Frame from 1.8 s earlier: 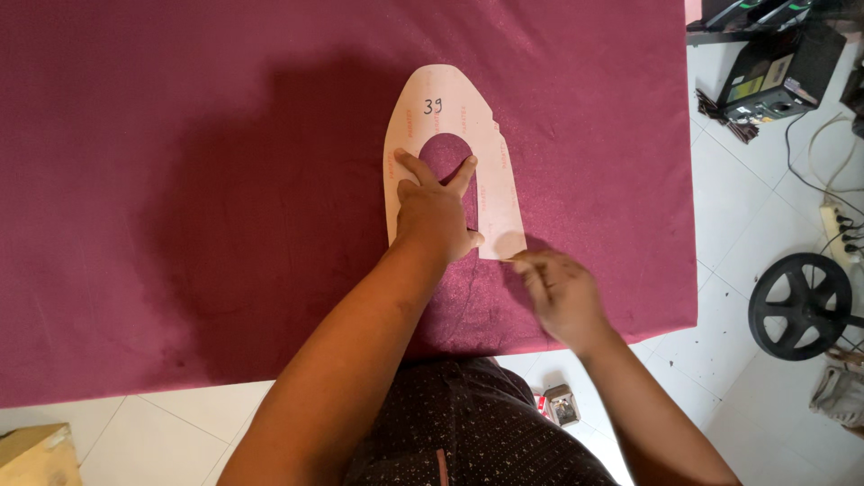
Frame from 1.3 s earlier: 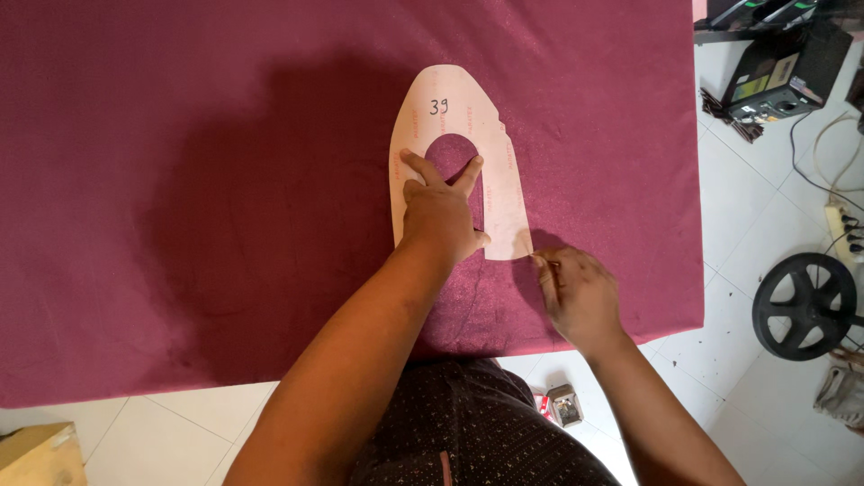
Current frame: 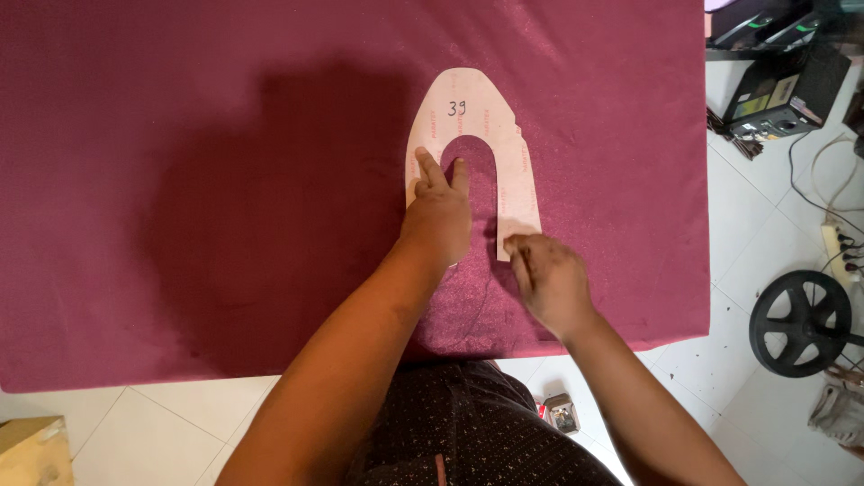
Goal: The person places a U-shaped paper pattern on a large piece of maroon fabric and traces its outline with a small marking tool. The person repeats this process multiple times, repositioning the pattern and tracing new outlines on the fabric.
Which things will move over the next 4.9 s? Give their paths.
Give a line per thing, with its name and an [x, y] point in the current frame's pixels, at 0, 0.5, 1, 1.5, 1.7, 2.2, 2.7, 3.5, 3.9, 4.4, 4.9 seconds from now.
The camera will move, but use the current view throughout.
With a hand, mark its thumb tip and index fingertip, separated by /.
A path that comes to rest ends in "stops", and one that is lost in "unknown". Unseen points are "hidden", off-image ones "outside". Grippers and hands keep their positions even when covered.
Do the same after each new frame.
small thin marking tool: [512, 244] [512, 253] [512, 229] [520, 164] [492, 132] [477, 137] [465, 142] [505, 142] [470, 248] [469, 241] [475, 252]
left hand: [441, 216]/[457, 152] [434, 214]/[437, 162] [431, 205]/[439, 180] [429, 214]/[440, 184] [429, 212]/[439, 183] [430, 211]/[439, 178] [435, 224]/[440, 175] [439, 233]/[438, 176] [443, 245]/[440, 173] stops
right hand: [508, 246]/[511, 245] [516, 261]/[518, 258] [514, 218]/[517, 224] [520, 163]/[525, 160] [494, 124]/[494, 124] [490, 129]/[482, 128] [471, 142]/[467, 142] [499, 137]/[499, 134] [477, 247]/[475, 248] [478, 246]/[473, 246] [488, 263]/[485, 259]

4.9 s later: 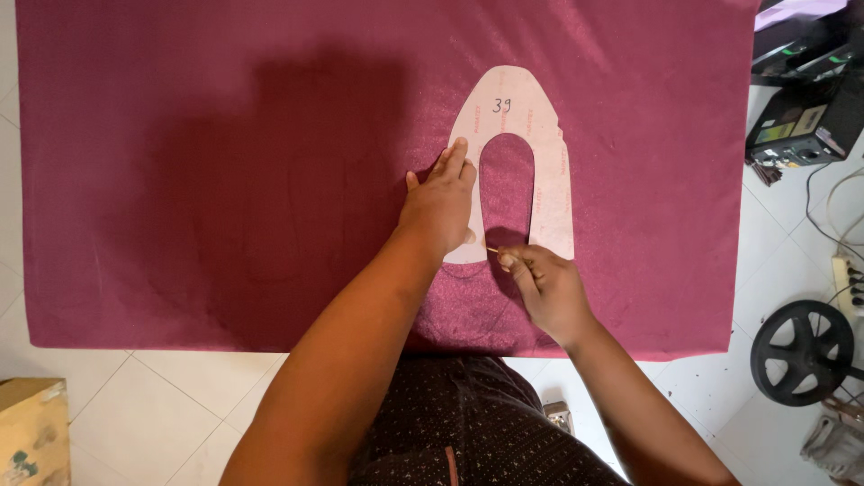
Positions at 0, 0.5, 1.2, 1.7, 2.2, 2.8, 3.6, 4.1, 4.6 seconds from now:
small thin marking tool: [497, 251] [472, 270] [473, 266] [456, 268] [459, 268] [497, 249] [508, 213] [455, 249] [462, 185]
left hand: [467, 241]/[471, 168] [462, 235]/[471, 167] [465, 236]/[471, 171] [462, 233]/[471, 171] [465, 237]/[470, 169] [464, 234]/[470, 163] [478, 247]/[479, 229] [512, 279]/[504, 271] [496, 263]/[485, 232]
right hand: [509, 262]/[506, 259] [475, 278]/[473, 276] [474, 274]/[472, 265] [467, 280]/[467, 274] [469, 280]/[468, 277] [506, 261]/[505, 257] [519, 219]/[517, 213] [461, 247]/[457, 242] [466, 180]/[474, 184]

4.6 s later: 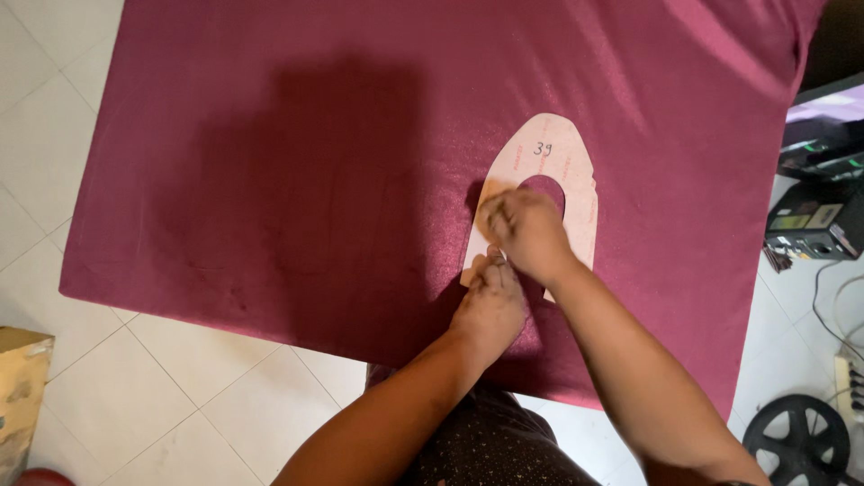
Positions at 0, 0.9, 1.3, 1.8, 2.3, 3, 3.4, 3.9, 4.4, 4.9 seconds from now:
U-shaped paper pattern marked 39: [543, 162] [621, 181] [657, 334] [668, 342] [661, 289] [617, 302] [607, 315] stops
small thin marking tool: [487, 216] [663, 278] [792, 367] [722, 360] [724, 306] [687, 299] [670, 308] [668, 303] [683, 301] [685, 302]
left hand: [505, 297]/[500, 266] [475, 281]/[464, 251] [465, 302]/[470, 264] [467, 298]/[466, 256] [542, 313]/[539, 268] [530, 297]/[538, 263] [530, 296]/[537, 261] [532, 295]/[539, 258] [529, 283]/[537, 257] [527, 286]/[539, 261]
right hand: [492, 212]/[499, 217] [652, 275]/[648, 276] [778, 355]/[770, 344] [706, 345]/[729, 341] [703, 290]/[708, 293] [650, 291]/[660, 286] [639, 306]/[646, 305] [639, 305]/[648, 296] [661, 296]/[651, 299] [664, 299]/[654, 302]

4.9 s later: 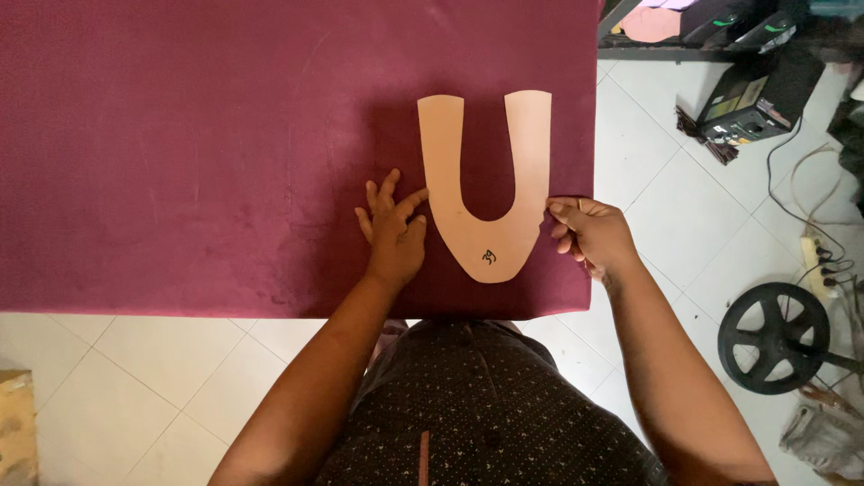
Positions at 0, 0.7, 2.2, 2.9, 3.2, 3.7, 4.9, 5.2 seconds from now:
small thin marking tool: [578, 205] [576, 204] [579, 217] [584, 219] [584, 219] [554, 206] [551, 263] [552, 249]
left hand: [421, 224]/[430, 196] [456, 238]/[441, 195] [435, 245]/[440, 207] [461, 262]/[439, 205] [462, 259]/[440, 204] [438, 243]/[413, 196] [405, 264]/[391, 233] [465, 241]/[453, 196]
right hand: [557, 206]/[551, 212] [548, 214]/[556, 199] [554, 225]/[557, 208] [561, 218]/[555, 206] [561, 218]/[554, 204] [528, 219]/[550, 189] [538, 266]/[546, 245] [537, 258]/[535, 256]

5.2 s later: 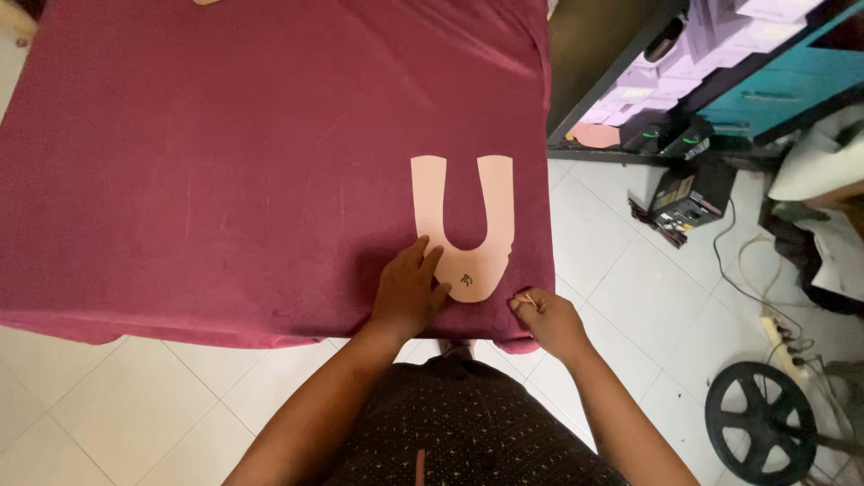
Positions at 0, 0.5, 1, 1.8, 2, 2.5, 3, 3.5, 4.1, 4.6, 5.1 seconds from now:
small thin marking tool: [528, 298] [515, 221] [561, 236] [593, 226] [522, 213] [437, 255] [436, 239] [432, 210] [431, 201] [429, 178] [442, 166]
left hand: [449, 286]/[438, 245] [457, 296]/[442, 257] [440, 299]/[440, 264] [436, 299]/[436, 262] [457, 296]/[429, 261] [484, 307]/[475, 295] [481, 289]/[461, 257] [466, 256]/[436, 229] [480, 281]/[435, 217] [459, 285]/[450, 219] [454, 305]/[447, 213]
right hand: [515, 305]/[514, 307] [514, 225]/[505, 226] [559, 218]/[548, 236] [584, 221]/[569, 222] [529, 203]/[515, 213] [437, 247]/[438, 253] [437, 228]/[435, 230] [433, 201]/[431, 202] [437, 205]/[432, 206] [431, 167]/[430, 166] [445, 166]/[444, 162]

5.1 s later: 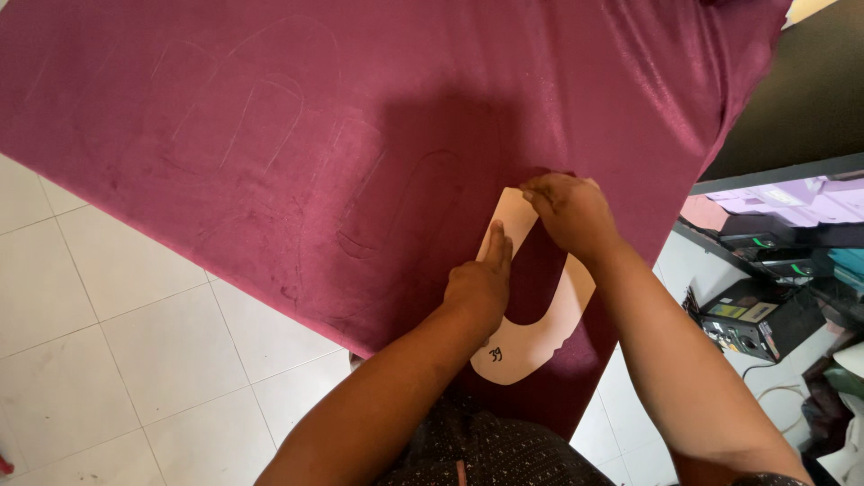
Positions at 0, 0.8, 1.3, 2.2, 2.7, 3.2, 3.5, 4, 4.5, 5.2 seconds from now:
small thin marking tool: [525, 190] [538, 199] [546, 209] [496, 288] [502, 294] [526, 317] [561, 273] [546, 313] [505, 306] [567, 260]
left hand: [462, 341]/[504, 240] [463, 341]/[502, 237] [466, 341]/[500, 235] [467, 337]/[504, 232] [481, 316]/[503, 230] [480, 318]/[499, 228] [476, 318]/[498, 228] [481, 319]/[501, 228] [479, 318]/[498, 228] [486, 298]/[519, 265]
right hand: [530, 193]/[530, 186] [545, 202]/[544, 196] [545, 211]/[546, 206] [501, 287]/[501, 281] [510, 306]/[503, 298] [531, 317]/[529, 312] [565, 283]/[565, 275] [548, 318]/[546, 310] [509, 312]/[505, 308] [571, 255]/[567, 261]

